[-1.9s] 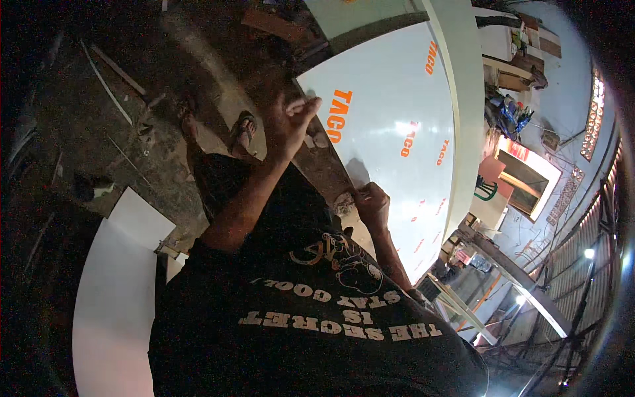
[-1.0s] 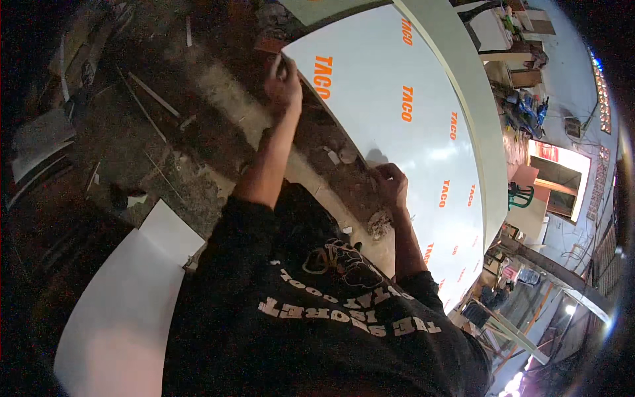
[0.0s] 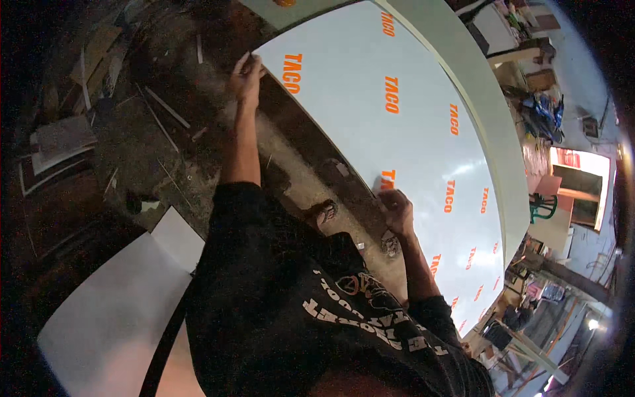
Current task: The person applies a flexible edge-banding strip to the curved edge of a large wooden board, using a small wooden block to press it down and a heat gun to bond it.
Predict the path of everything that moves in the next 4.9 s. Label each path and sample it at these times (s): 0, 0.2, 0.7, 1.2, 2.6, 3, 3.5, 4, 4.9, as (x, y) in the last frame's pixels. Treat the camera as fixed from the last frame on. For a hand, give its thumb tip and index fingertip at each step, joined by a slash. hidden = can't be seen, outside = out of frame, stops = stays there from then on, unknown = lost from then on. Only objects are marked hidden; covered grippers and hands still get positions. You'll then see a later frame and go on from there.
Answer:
cut edge-banding strip: (357, 176) (347, 160) (335, 143) (334, 142) (333, 142) (335, 142) (335, 144) (388, 224) (401, 247)
left hand: (259, 58)/(251, 54) (270, 64)/(261, 60) (276, 67)/(270, 64) (276, 68)/(271, 66) (277, 79)/(275, 58) (274, 77)/(272, 59) (266, 71)/(259, 60) (344, 169)/(339, 161) (377, 205)/(371, 200)
right hand: (378, 201)/(383, 195) (377, 203)/(385, 199) (380, 210)/(395, 206) (379, 210)/(394, 207) (380, 212)/(393, 205) (380, 211)/(393, 207) (355, 177)/(368, 172) (417, 234)/(418, 234) (429, 252)/(428, 251)

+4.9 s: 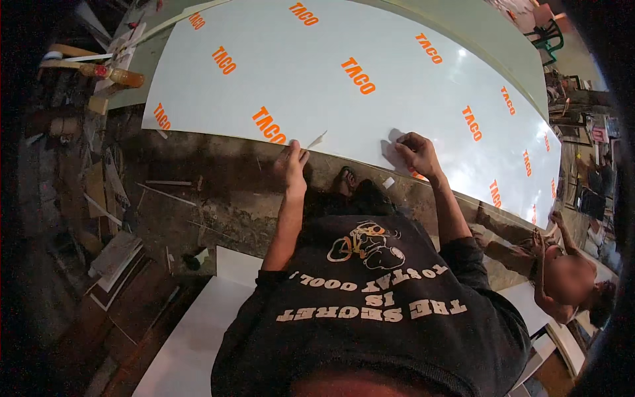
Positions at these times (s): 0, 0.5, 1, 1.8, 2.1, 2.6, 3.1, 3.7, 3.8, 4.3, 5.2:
cut edge-banding strip: (357, 162) (386, 168) (399, 167) (423, 171) (441, 184) (455, 194) (455, 192) (447, 188) (449, 188) (464, 194) (475, 200)
left hand: (293, 143)/(295, 141) (336, 153)/(337, 153) (378, 160)/(376, 159) (422, 170)/(420, 168) (438, 181)/(428, 176) (466, 194)/(461, 190) (466, 192)/(460, 190) (448, 182)/(442, 182) (451, 184)/(444, 184) (471, 196)/(465, 190) (483, 202)/(477, 195)
right hand: (398, 147)/(398, 146) (444, 153)/(443, 153) (440, 153)/(439, 152) (464, 169)/(463, 169) (493, 187)/(491, 188) (498, 197)/(496, 196) (499, 197)/(498, 196) (499, 196)/(497, 196) (497, 206)/(496, 204) (497, 204)/(487, 202) (514, 215)/(507, 211)

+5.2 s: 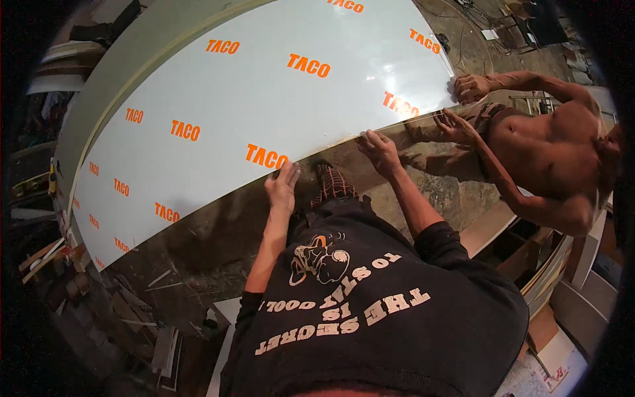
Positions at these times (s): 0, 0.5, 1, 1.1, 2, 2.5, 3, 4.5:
cut edge-banding strip: (308, 157) (312, 156) (321, 152) (320, 151) (258, 172) (187, 203) (154, 221) (154, 221)
left hand: (288, 164)/(283, 160) (298, 160)/(292, 156) (319, 152)/(314, 147) (319, 152)/(315, 148) (227, 189)/(227, 186) (216, 291)/(220, 287) (279, 293)/(283, 289) (171, 319)/(174, 316)
right hand: (370, 131)/(364, 132) (367, 129)/(363, 132) (382, 129)/(377, 131) (379, 129)/(375, 132) (355, 133)/(355, 131) (228, 190)/(232, 182) (173, 191)/(183, 194) (102, 272)/(98, 268)

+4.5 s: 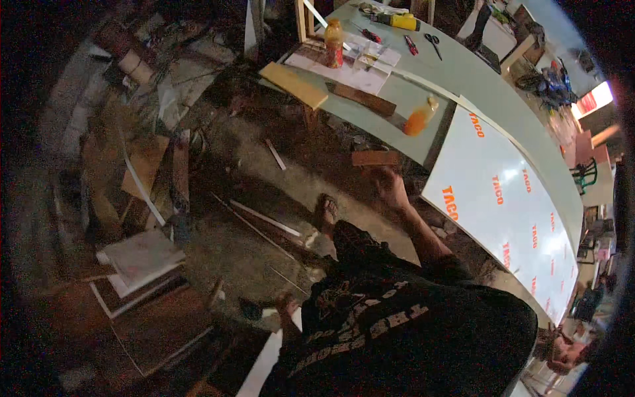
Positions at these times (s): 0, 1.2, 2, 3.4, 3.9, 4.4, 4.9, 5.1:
wooden block: (364, 99) (367, 244) (430, 219) (501, 257) (494, 256) (508, 270) (548, 304) (547, 299)
left hand: (281, 294)/(282, 291) (355, 144)/(368, 142) (472, 204)/(483, 204) (499, 232)/(513, 224) (508, 240)/(522, 232) (530, 261)/(538, 254) (532, 272)/(540, 265) (543, 285)/(549, 280)
right hand: (378, 180)/(377, 166) (376, 240)/(371, 242) (432, 220)/(433, 218) (489, 259)/(485, 252) (495, 262)/(486, 256) (509, 278)/(502, 272) (545, 308)/(541, 304) (545, 304)/(541, 302)

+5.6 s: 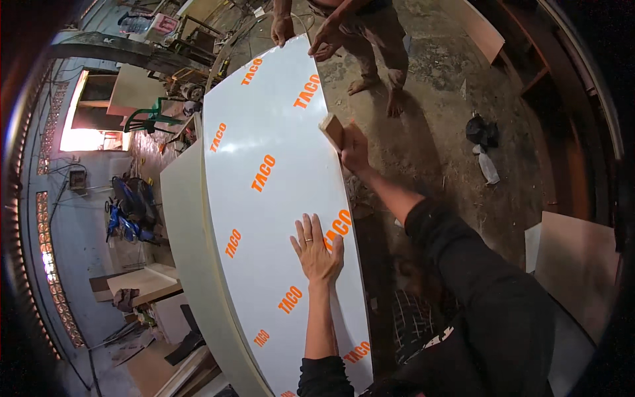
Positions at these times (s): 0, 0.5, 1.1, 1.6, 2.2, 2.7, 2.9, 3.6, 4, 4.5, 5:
wooden block: (334, 133) (327, 104) (329, 82) (329, 87) (316, 89) (311, 59) (325, 111) (431, 89) (362, 103) (308, 260) (304, 245)
left hand: (338, 239)/(312, 218) (345, 246)/(319, 225) (311, 127)/(294, 119) (299, 101)/(285, 93) (285, 59)/(268, 51) (282, 58)/(267, 51) (283, 58)/(268, 50) (360, 184)/(320, 174) (391, 355)/(389, 377) (502, 251)/(503, 252) (465, 241)/(464, 238)
right hand: (346, 136)/(345, 143) (337, 100)/(337, 110) (315, 84)/(320, 89) (317, 82)/(325, 85) (326, 68)/(316, 77) (316, 49)/(318, 54) (320, 89)/(312, 90) (423, 76)/(423, 74) (348, 98)/(351, 104) (304, 268)/(279, 272) (321, 226)/(316, 208)

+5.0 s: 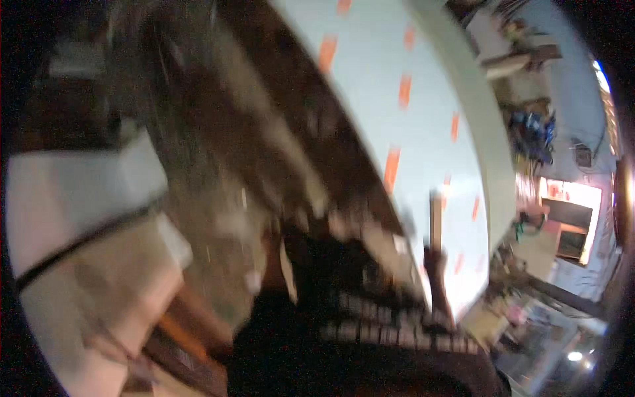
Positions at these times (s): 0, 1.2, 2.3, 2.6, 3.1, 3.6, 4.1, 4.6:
left hand: (275, 222)/(274, 222) (224, 221)/(221, 218) (201, 29)/(198, 27) outside outside outside outside outside
right hand: (427, 238)/(430, 245) (361, 251)/(359, 250) outside outside outside outside outside outside

